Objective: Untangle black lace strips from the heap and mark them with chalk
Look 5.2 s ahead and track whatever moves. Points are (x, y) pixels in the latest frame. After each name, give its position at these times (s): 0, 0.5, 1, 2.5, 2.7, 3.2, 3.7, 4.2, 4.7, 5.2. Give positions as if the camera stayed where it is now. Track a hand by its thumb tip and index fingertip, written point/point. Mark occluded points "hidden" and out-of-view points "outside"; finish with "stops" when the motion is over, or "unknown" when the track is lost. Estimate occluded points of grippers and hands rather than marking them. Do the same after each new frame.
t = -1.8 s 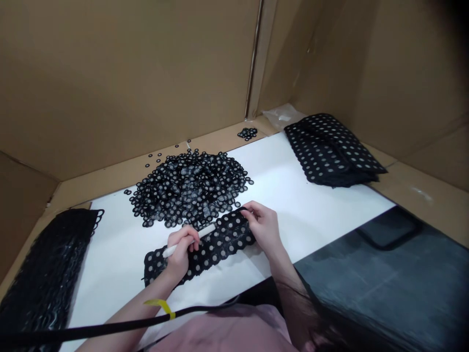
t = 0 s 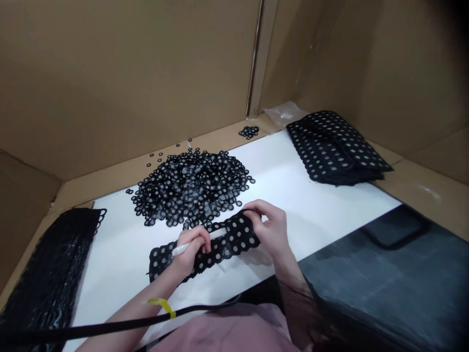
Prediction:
white marking pen: (199, 242) (194, 240) (197, 243) (190, 238) (189, 238) (201, 241) (189, 236) (201, 241) (195, 240) (195, 242)
black perforated lace strip: (205, 246) (208, 244) (209, 243) (214, 243) (214, 243) (215, 245) (216, 242) stops
left hand: (201, 238)/(206, 246) (195, 237)/(199, 245) (199, 240)/(204, 249) (191, 235)/(196, 240) (190, 235)/(195, 240) (203, 237)/(209, 245) (188, 230)/(192, 237) (204, 239)/(209, 245) (194, 236)/(198, 243) (196, 238)/(201, 246)
right hand: (249, 209)/(244, 211) (250, 205)/(248, 208) (250, 204)/(247, 206) (257, 205)/(256, 208) (257, 205)/(257, 208) (259, 206)/(255, 209) (260, 203)/(258, 205) stops

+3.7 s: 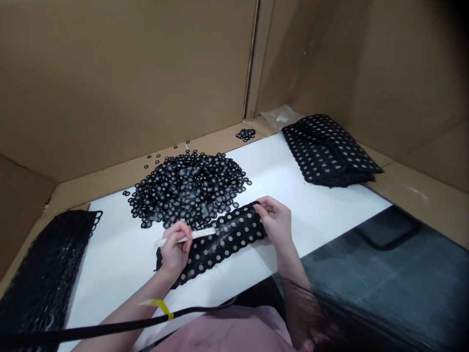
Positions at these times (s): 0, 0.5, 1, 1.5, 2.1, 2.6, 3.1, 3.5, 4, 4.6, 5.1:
white marking pen: (186, 238) (198, 242) (192, 241) (192, 243) (195, 242) (199, 250) (200, 250) (206, 251) (207, 245) (194, 246) (193, 247)
left hand: (185, 232)/(189, 238) (201, 240)/(206, 246) (191, 237)/(194, 244) (193, 240)/(198, 247) (195, 239)/(200, 246) (199, 247)/(205, 256) (201, 247)/(207, 257) (210, 248)/(214, 259) (210, 242)/(216, 250) (194, 242)/(199, 250) (193, 243)/(199, 252)
right hand: (256, 204)/(255, 206) (256, 206)/(253, 207) (257, 204)/(256, 206) (257, 204)/(256, 206) (256, 201)/(255, 202) (256, 201)/(256, 202) (256, 201)/(256, 202) (253, 201)/(250, 202) (255, 201)/(251, 203) (249, 195)/(259, 209) (251, 194)/(261, 208)

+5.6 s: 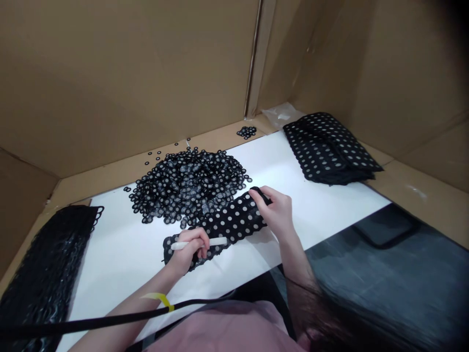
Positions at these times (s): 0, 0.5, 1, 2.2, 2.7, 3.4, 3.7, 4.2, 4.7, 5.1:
white marking pen: (199, 243) (191, 238) (193, 237) (193, 235) (195, 237) (193, 234) (194, 233) (203, 236) (195, 229) (194, 229)
black perforated lace strip: (218, 229) (219, 230) (221, 229) (223, 231) (225, 231) (226, 231) (227, 230) stops
left hand: (202, 242)/(207, 250) (190, 232)/(194, 239) (193, 233)/(198, 240) (192, 230)/(195, 237) (196, 233)/(200, 239) (193, 230)/(196, 237) (195, 230)/(199, 235) (205, 233)/(211, 238) (194, 226)/(197, 232) (196, 226)/(199, 231)
right hand: (251, 190)/(259, 204) (254, 189)/(264, 203) (255, 189)/(263, 203) (260, 191)/(261, 199) (261, 192)/(263, 202) (262, 193)/(264, 202) (263, 194)/(265, 203) stops

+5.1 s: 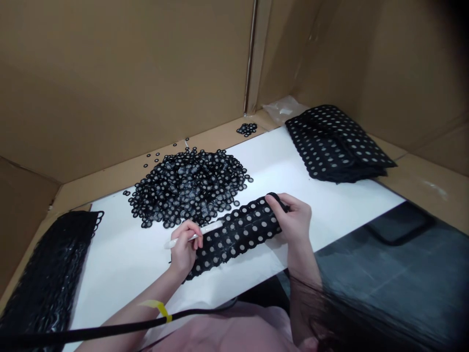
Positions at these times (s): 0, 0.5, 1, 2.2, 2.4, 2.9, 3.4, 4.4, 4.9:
white marking pen: (193, 235) (206, 239) (191, 237) (201, 239) (196, 235) (189, 239) (192, 239) (195, 242) (199, 242)
left hand: (195, 231)/(199, 236) (209, 236)/(217, 242) (191, 233)/(195, 240) (201, 233)/(208, 238) (198, 228)/(203, 232) (191, 233)/(194, 241) (193, 236)/(198, 242) (194, 238)/(198, 246) (200, 240)/(205, 246)
right hand: (268, 196)/(268, 204) (268, 201)/(268, 206) (270, 198)/(271, 203) (272, 197)/(273, 201) (268, 193)/(269, 199) (264, 190)/(266, 196) (267, 189)/(269, 194) (270, 190)/(271, 193) (272, 188)/(273, 192)

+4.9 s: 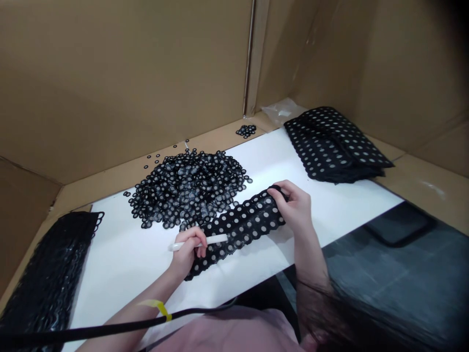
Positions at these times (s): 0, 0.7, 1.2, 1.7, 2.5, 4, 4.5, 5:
white marking pen: (198, 242) (195, 241) (204, 247) (206, 247) (190, 238) (191, 234) (189, 234) (194, 238)
black perforated lace strip: (234, 230) (234, 227) (236, 226) (237, 224) (237, 230) (242, 224) stops
left hand: (199, 240)/(204, 247) (194, 238)/(198, 247) (206, 245)/(212, 254) (208, 244)/(213, 254) (189, 233)/(194, 239) (192, 229)/(197, 234) (189, 231)/(194, 235) (196, 233)/(201, 239)
right hand: (271, 188)/(272, 192) (269, 187)/(271, 190) (270, 186)/(271, 190) (269, 183)/(271, 187) (272, 188)/(274, 192) (278, 181)/(280, 183) (274, 185)/(276, 188) (277, 182)/(280, 184)

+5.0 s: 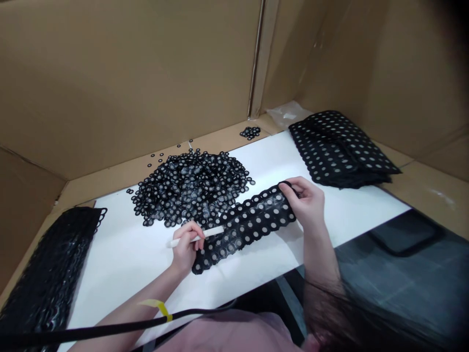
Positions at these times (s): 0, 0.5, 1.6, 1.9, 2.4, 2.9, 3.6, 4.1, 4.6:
white marking pen: (195, 238) (208, 237) (198, 234) (205, 237) (206, 237) (210, 240) (205, 237) (200, 235) (210, 242)
black perforated lace strip: (244, 226) (250, 218) (249, 223) (250, 222) stops
left hand: (197, 233)/(202, 239) (214, 233)/(221, 242) (200, 229)/(204, 238) (206, 235)/(212, 244) (207, 235)/(212, 244) (212, 239)/(218, 250) (205, 232)/(208, 243) (200, 230)/(201, 241) (212, 240)/(214, 253)
right hand: (281, 185)/(284, 186) (287, 181)/(290, 183) (284, 183)/(287, 185) (286, 182)/(290, 184) (291, 180)/(294, 183) (293, 179)/(297, 182) stops

